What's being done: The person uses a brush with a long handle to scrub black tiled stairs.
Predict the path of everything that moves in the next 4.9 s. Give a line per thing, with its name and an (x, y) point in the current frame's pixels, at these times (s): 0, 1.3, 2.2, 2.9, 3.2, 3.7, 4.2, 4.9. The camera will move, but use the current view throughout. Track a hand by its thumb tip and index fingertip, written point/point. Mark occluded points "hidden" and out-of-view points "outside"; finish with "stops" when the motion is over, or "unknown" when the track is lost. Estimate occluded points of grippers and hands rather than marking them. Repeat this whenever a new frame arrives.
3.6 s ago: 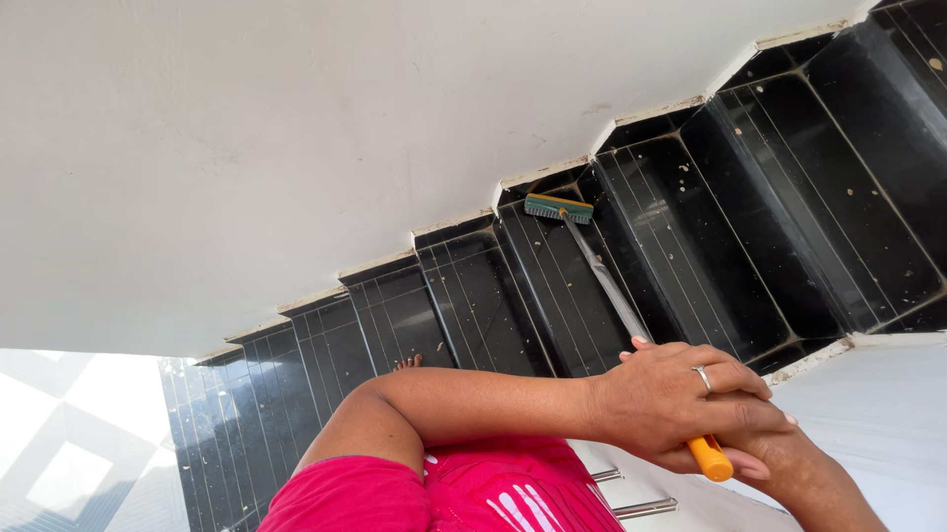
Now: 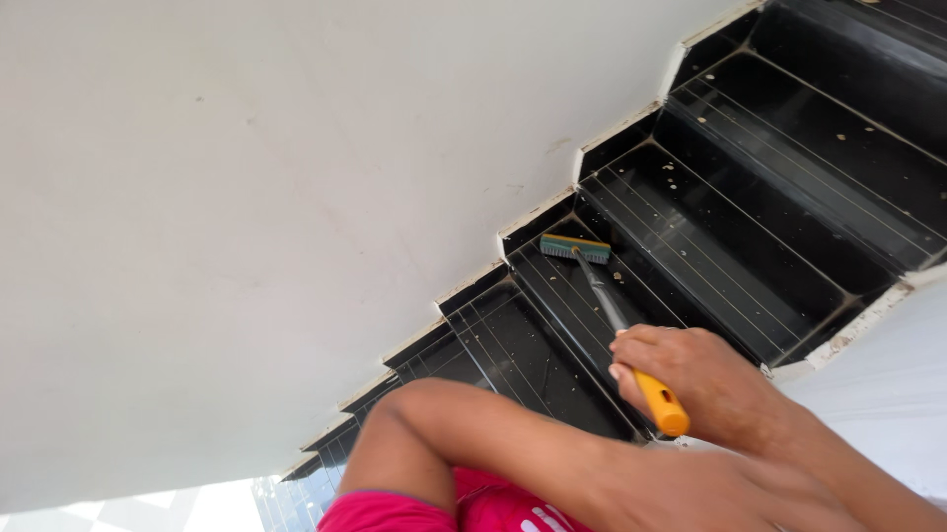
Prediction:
long-handled scrub brush with green head and yellow grip: (611, 312) (648, 328) (663, 373) (641, 354) (611, 302) (565, 302) (554, 321) (565, 330)
right hand: (613, 377)/(613, 355) (591, 495)/(620, 480) outside/(615, 529) outside/(631, 512) (620, 466)/(635, 445) (652, 466)/(659, 433) (688, 464)/(703, 452) (744, 473)/(725, 427)

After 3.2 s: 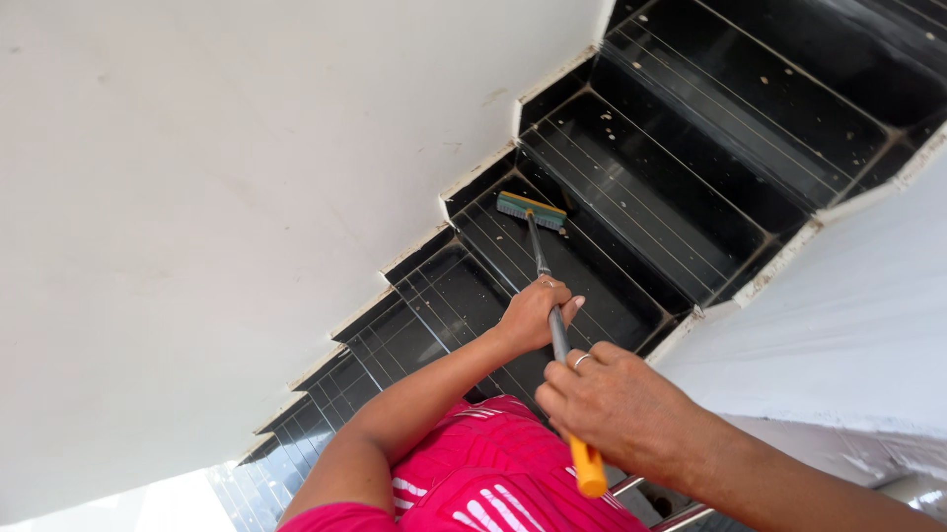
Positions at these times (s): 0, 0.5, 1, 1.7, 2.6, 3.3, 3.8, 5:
long-handled scrub brush with green head and yellow grip: (543, 269) (500, 272) (488, 295) (499, 302) (520, 268) (524, 261) (522, 283) (533, 270)
left hand: (584, 305)/(562, 316) (568, 302)/(550, 312) (579, 314)/(558, 329) (601, 320)/(575, 338) (585, 295)/(562, 308) (584, 290)/(557, 301) (593, 322)/(562, 329) (587, 305)/(567, 298)
right hand: (556, 436)/(569, 413) (588, 430)/(595, 396) (617, 428)/(631, 414) (668, 431)/(650, 389) (575, 409)/(585, 390) (559, 406)/(585, 385) (565, 464)/(575, 429) (586, 393)/(593, 369)

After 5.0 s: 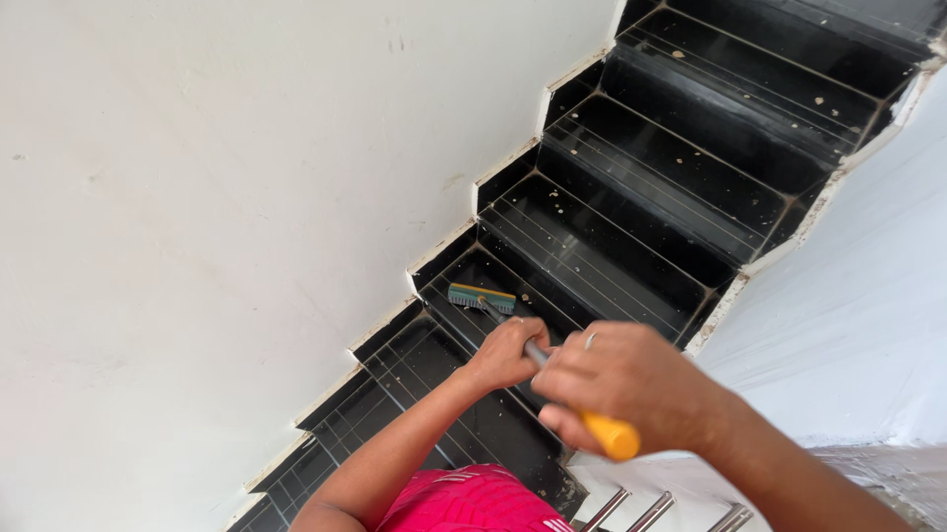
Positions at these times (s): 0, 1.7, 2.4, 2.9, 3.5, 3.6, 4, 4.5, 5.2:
long-handled scrub brush with green head and yellow grip: (500, 318) (519, 328) (536, 330) (552, 380) (546, 338) (540, 342) (528, 313) (531, 324) (547, 321)
left hand: (552, 350)/(534, 345) outside (620, 469)/(613, 438) (616, 464)/(632, 407) (610, 474)/(619, 440) (620, 480)/(623, 450) (595, 414)/(596, 373) (601, 447)/(604, 401) (597, 434)/(606, 393)
right hand: (552, 413)/(557, 392) (526, 380)/(524, 375) (543, 449)/(532, 416) (518, 400)/(561, 333) (507, 446)/(499, 377) (504, 453)/(490, 389) (505, 401)/(500, 338) (500, 437)/(503, 361) (513, 421)/(505, 368)

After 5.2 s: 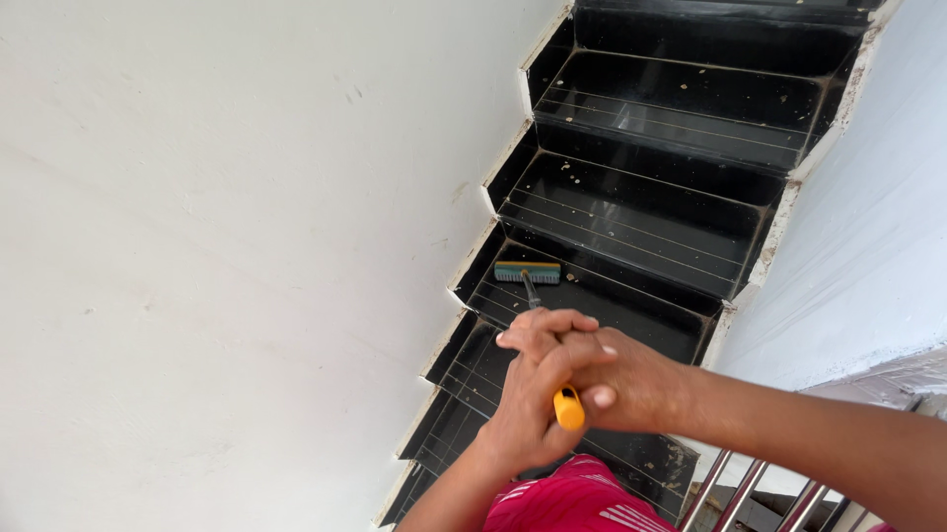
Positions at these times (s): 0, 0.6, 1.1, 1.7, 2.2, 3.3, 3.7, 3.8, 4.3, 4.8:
long-handled scrub brush with green head and yellow grip: (534, 301) (535, 327) (529, 333) (527, 313) (528, 305) (539, 343) (549, 345) (547, 327) (554, 364) (559, 331)
left hand: (609, 398)/(607, 355) (619, 441)/(613, 398) (615, 443)/(611, 404) (605, 412)/(601, 372) (605, 399)/(603, 361) (615, 474)/(614, 440) (619, 474)/(613, 388) (595, 502)/(610, 428) (595, 498)/(617, 474) (623, 492)/(626, 434)
right hand: (535, 407)/(516, 358) (524, 448)/(495, 386) (534, 457)/(502, 391) (530, 425)/(500, 359) (541, 390)/(517, 353) (533, 471)/(486, 399) (532, 450)/(483, 363) (563, 516)/(476, 399) (554, 514)/(525, 471) (527, 477)/(500, 387)

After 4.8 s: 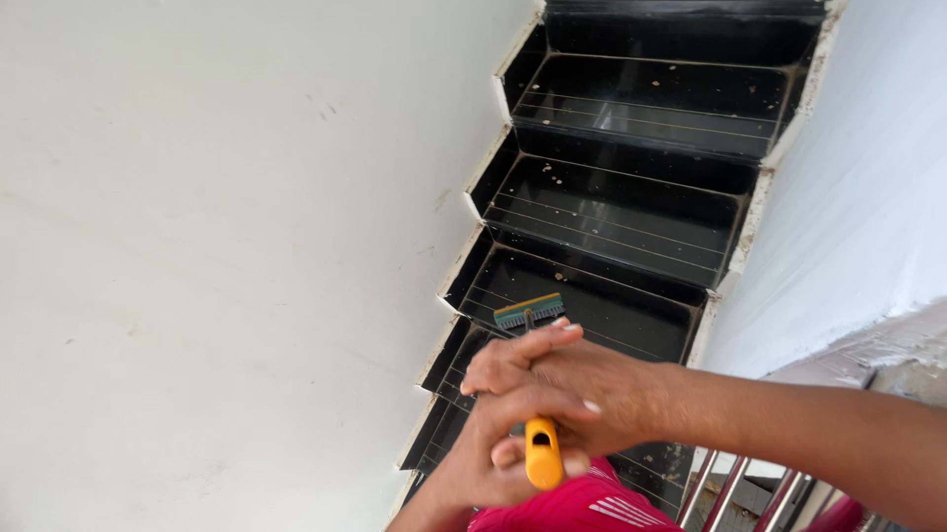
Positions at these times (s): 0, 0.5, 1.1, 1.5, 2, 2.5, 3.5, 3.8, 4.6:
long-handled scrub brush with green head and yellow grip: (531, 327) (527, 317) (514, 310) (514, 342) (510, 330) (501, 301) (515, 355) (501, 322) (503, 308)
left hand: (597, 481)/(599, 424) (578, 419)/(577, 396) (574, 406)/(573, 376) (586, 475)/(585, 438) (574, 447)/(582, 420) (571, 399)/(580, 367) (600, 475)/(604, 448) (581, 424)/(579, 386) (583, 406)/(582, 364)
right hand: (506, 472)/(477, 386) (504, 437)/(492, 409) (505, 414)/(490, 379) (507, 471)/(494, 446) (513, 453)/(502, 390) (508, 394)/(498, 343) (520, 487)/(485, 431) (508, 434)/(506, 411) (516, 411)/(493, 353)

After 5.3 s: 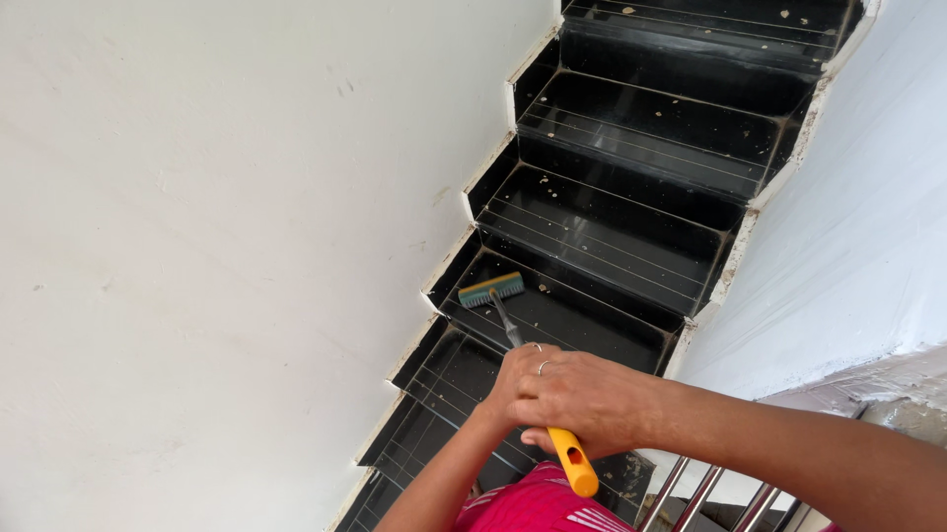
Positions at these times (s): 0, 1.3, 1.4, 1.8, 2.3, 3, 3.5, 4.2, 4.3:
long-handled scrub brush with green head and yellow grip: (513, 334) (515, 352) (515, 339) (531, 365) (522, 330) (521, 315) (515, 312) stops
left hand: (569, 393)/(556, 379) (591, 437)/(592, 413) (581, 422)/(580, 400) (599, 457)/(597, 435) (580, 396)/(577, 380) (577, 358)/(565, 362) (568, 349)/(559, 352) (553, 322)/(547, 331) (554, 326)/(549, 334)
right hand: (533, 449)/(533, 426) (576, 518)/(569, 489) (562, 484)/(559, 457) (582, 512)/(571, 488) (546, 470)/(547, 446) (566, 450)/(552, 435) (581, 439)/(552, 422) (502, 448)/(505, 429) (508, 475)/(510, 455)

